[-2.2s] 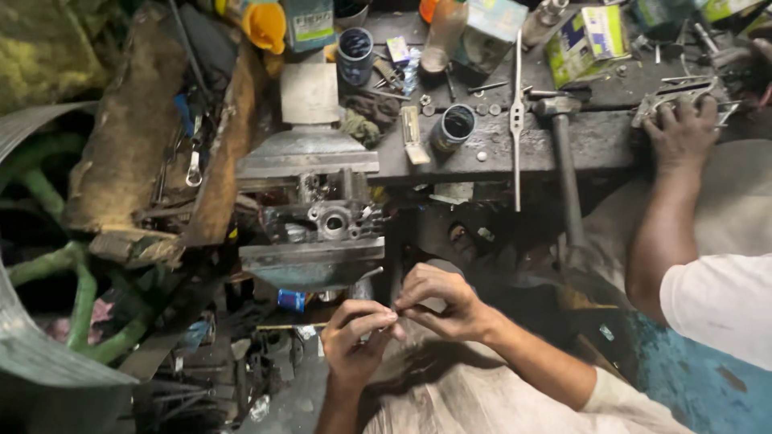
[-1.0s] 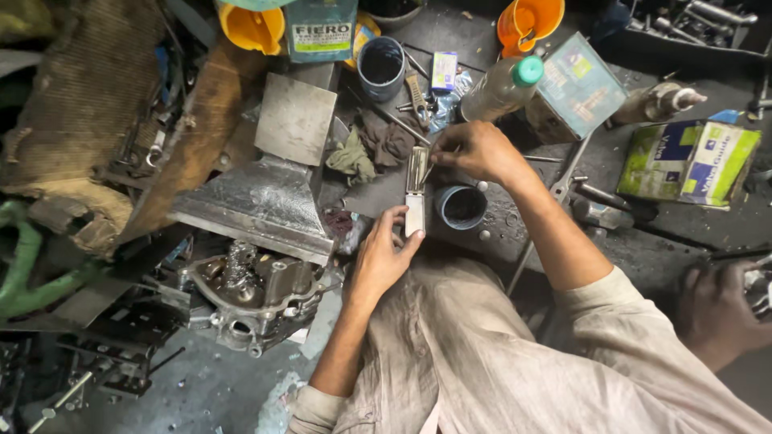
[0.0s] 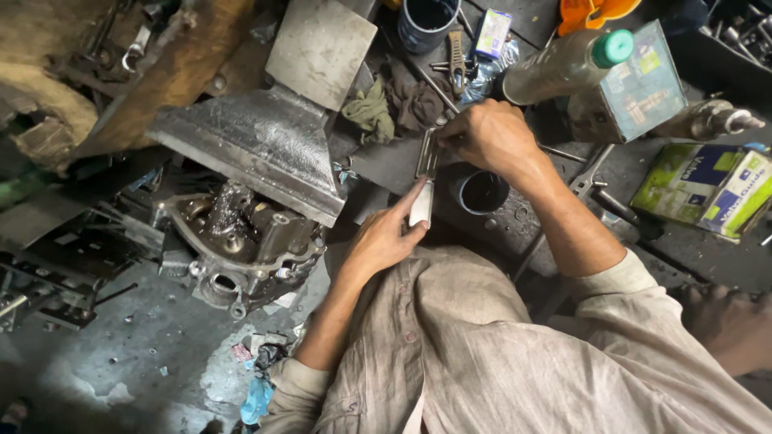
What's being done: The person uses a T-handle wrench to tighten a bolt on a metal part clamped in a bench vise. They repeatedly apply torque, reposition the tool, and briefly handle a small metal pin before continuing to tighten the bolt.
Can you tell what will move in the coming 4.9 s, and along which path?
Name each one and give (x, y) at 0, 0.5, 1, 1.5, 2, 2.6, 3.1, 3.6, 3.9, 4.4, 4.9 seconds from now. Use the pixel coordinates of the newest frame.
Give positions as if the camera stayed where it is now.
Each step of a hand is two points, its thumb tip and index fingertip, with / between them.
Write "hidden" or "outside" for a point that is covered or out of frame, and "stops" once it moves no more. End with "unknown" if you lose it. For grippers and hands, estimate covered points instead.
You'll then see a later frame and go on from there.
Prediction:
small steel threading tap: (428, 154) (428, 155) (433, 160) (459, 260) (360, 352) (160, 303) (172, 291) (182, 275) (193, 276) (174, 293) (184, 286)
thin metal pin: (433, 147) (432, 145) hidden hidden hidden hidden hidden hidden hidden (418, 239) hidden
left hand: (424, 226)/(419, 176) (433, 212)/(429, 174) (424, 208)/(418, 178) (445, 269)/(447, 246) (363, 366)/(344, 360) (213, 261)/(180, 255) (217, 250)/(193, 248) (209, 231)/(211, 242) (212, 240)/(225, 249) (211, 263)/(215, 264) (201, 246)/(196, 251)
right hand: (451, 146)/(439, 134) (440, 141)/(438, 126) (446, 149)/(451, 127) (466, 256)/(474, 241) (399, 309)/(412, 298) (381, 273)/(381, 260) (379, 268)/(381, 253) (367, 262)/(366, 249) (364, 261)/(361, 250) (438, 249)/(437, 239) (574, 208)/(597, 208)

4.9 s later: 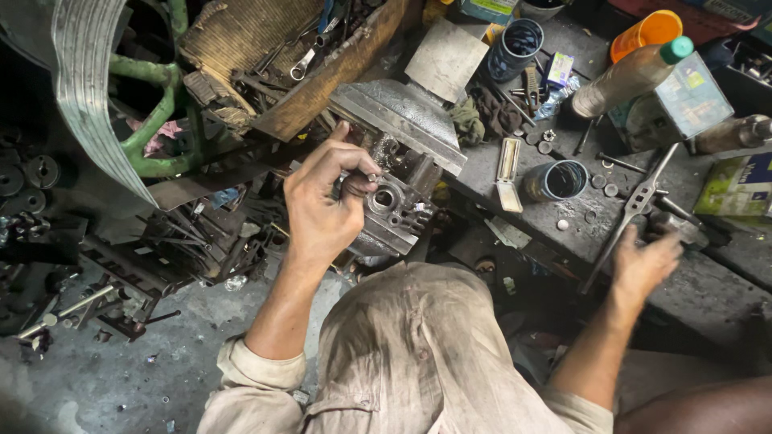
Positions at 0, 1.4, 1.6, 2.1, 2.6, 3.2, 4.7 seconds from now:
long steel T-handle tap wrench: (639, 199) (389, 170) (371, 171) (384, 174) (389, 175) (383, 183) (369, 173)
small steel threading tap: (372, 178) hidden hidden (387, 163) (389, 165) (388, 167) (365, 162)
left hand: (359, 177)/(369, 167) (382, 177)/(374, 158) (386, 178)/(376, 158) (390, 181)/(381, 156) (388, 180)/(381, 153) (384, 181)/(379, 158) (353, 153)/(333, 97)
right hand: (633, 225)/(656, 225) (405, 197)/(409, 163) (393, 196)/(385, 161) (405, 197)/(403, 162) (415, 200)/(404, 163) (407, 209)/(403, 171) (425, 235)/(425, 193)

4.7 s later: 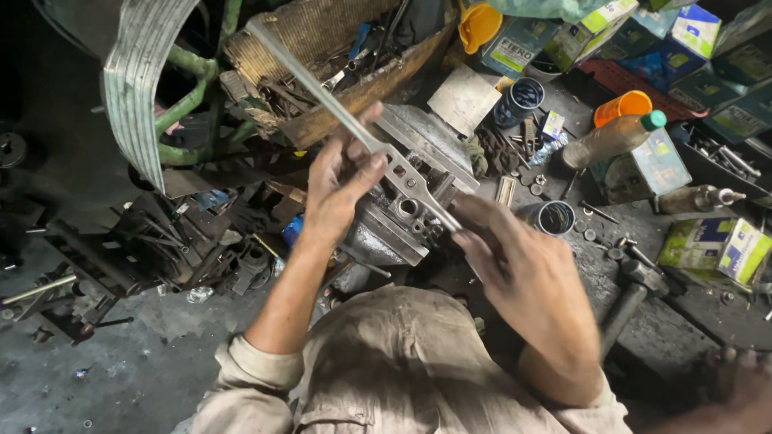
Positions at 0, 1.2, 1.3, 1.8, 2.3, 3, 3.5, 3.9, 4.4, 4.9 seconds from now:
long steel T-handle tap wrench: (407, 178) (429, 171) (426, 172) (420, 194) (396, 202) (404, 176) (431, 173) (433, 170) (404, 172) (418, 158)
left hand: (385, 163)/(372, 112) (317, 272)/(348, 242) (299, 247)/(335, 225) (384, 41)/(404, 80) (357, 198)/(367, 168) (318, 97)/(340, 96) (352, 97)/(375, 95) (330, 255)/(336, 204) (396, 65)/(392, 52) (344, 222)/(333, 199)
right hand: (450, 241)/(455, 203) (459, 179)/(468, 162) (503, 133)/(518, 102) (432, 327)/(448, 235) (310, 269)/(320, 227) (509, 238)/(518, 213) (438, 287)/(438, 260) (529, 137)/(538, 98) (431, 415)/(380, 359) (508, 236)/(498, 196)

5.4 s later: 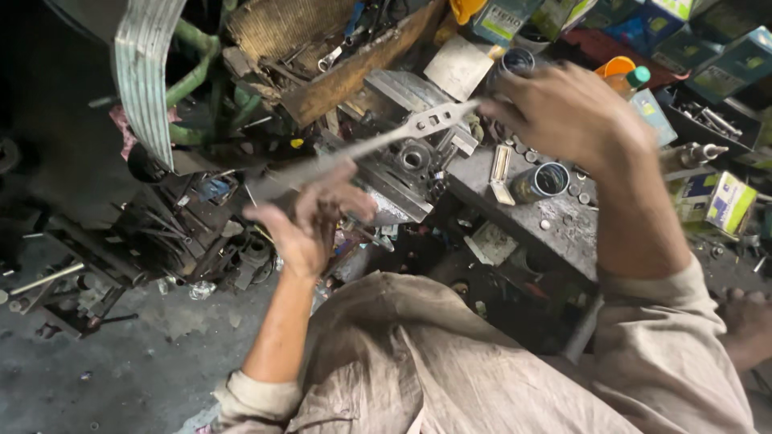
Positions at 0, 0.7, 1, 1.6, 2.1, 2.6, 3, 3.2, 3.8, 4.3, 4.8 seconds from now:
long steel T-handle tap wrench: (433, 121) (423, 124) (354, 128) (426, 129) (427, 139) (389, 123) (410, 110) (419, 125) (410, 137) (411, 144) (415, 121)
left hand: (251, 210)/(351, 167) (268, 200)/(263, 193) (248, 214)/(245, 208) (260, 222)/(264, 216) (287, 225)/(295, 222) (407, 263)/(411, 226) (542, 261)/(523, 210) (401, 247)/(393, 245) (475, 56)/(512, 29) (373, 255)/(396, 199) outside
right hand: (482, 111)/(487, 98) (437, 118)/(483, 108) (382, 187)/(363, 148) (456, 156)/(462, 139) (439, 204)/(468, 184) (395, 121)/(357, 92) (360, 65)/(343, 54) (440, 57)/(442, 41) (348, 208)/(370, 217) (486, 9)/outside (427, 266)/(414, 256)

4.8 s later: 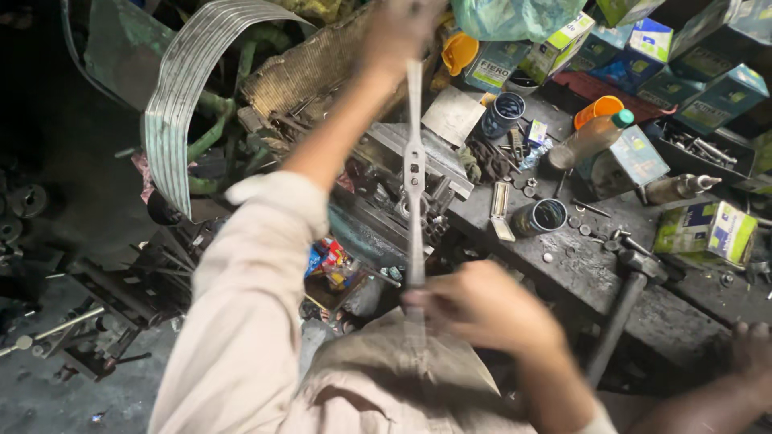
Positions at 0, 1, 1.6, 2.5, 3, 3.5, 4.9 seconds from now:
long steel T-handle tap wrench: (414, 169) (428, 181) (407, 193) (406, 176) (419, 177) (427, 173) (413, 195)
left hand: (434, 4)/(425, 16) (270, 130)/(271, 100) (510, 88)/(525, 83) (318, 13)/(318, 4) (478, 114)/(497, 98) (389, 272)/(403, 255) (404, 326)/(424, 272)
right hand: (430, 308)/(418, 298) (547, 155)/(549, 187) (367, 306)/(366, 307) (507, 263)/(500, 286) (443, 285)/(432, 291) (482, 39)/(486, 64) (497, 139)/(486, 151)

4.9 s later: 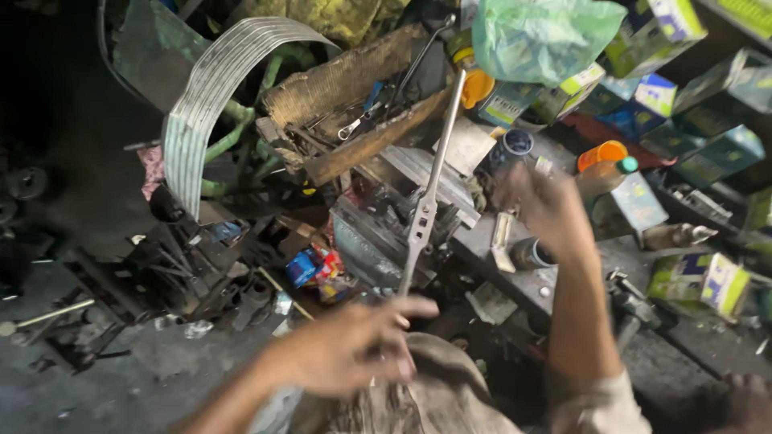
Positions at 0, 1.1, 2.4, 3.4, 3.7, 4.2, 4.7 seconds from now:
long steel T-handle tap wrench: (423, 222) (423, 197) (429, 192) (438, 212) (438, 211) (435, 222) (439, 213)
right hand: (507, 174)/(495, 185) (460, 312)/(467, 359) (463, 72)/(478, 91) (557, 230)/(545, 240) (558, 228)/(548, 246) (519, 316)/(508, 326) (556, 259)/(554, 246)

